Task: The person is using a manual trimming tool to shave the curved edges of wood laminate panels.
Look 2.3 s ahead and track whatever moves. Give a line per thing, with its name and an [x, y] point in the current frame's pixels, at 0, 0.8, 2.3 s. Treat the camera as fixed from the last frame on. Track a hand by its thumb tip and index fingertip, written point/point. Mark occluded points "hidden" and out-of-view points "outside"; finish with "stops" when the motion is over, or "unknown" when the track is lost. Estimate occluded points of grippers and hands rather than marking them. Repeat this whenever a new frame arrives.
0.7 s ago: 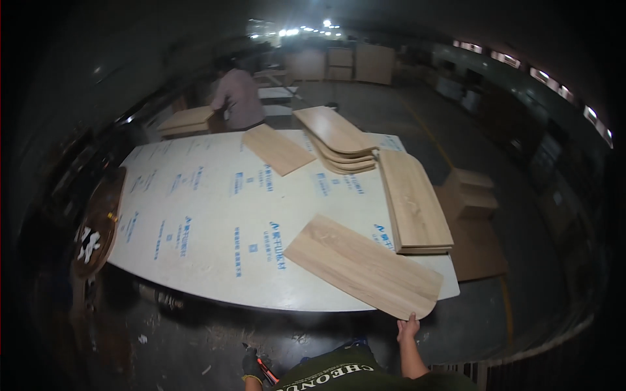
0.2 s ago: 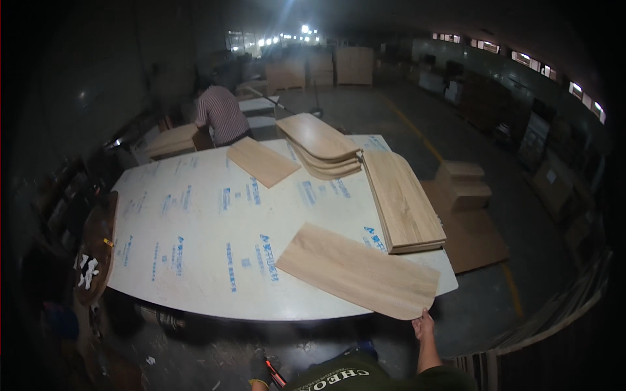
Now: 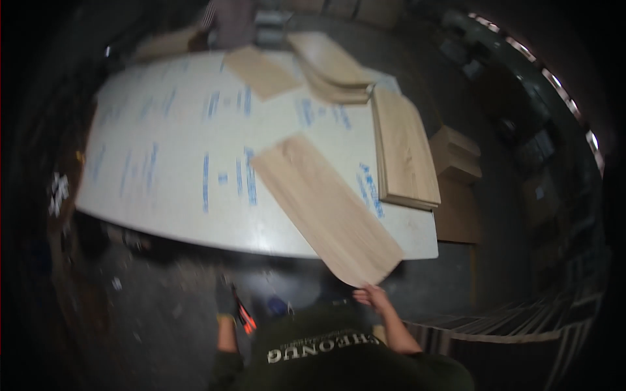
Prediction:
wood laminate panel with rounded corner: [328, 210] [290, 230] hidden
orange and black trimming tool: [244, 313] hidden [341, 325]
left hand: [233, 283]/[225, 273] [256, 280]/[256, 257] [352, 299]/[349, 298]
right hand: [364, 284]/[358, 288] [323, 264]/[310, 243] unknown

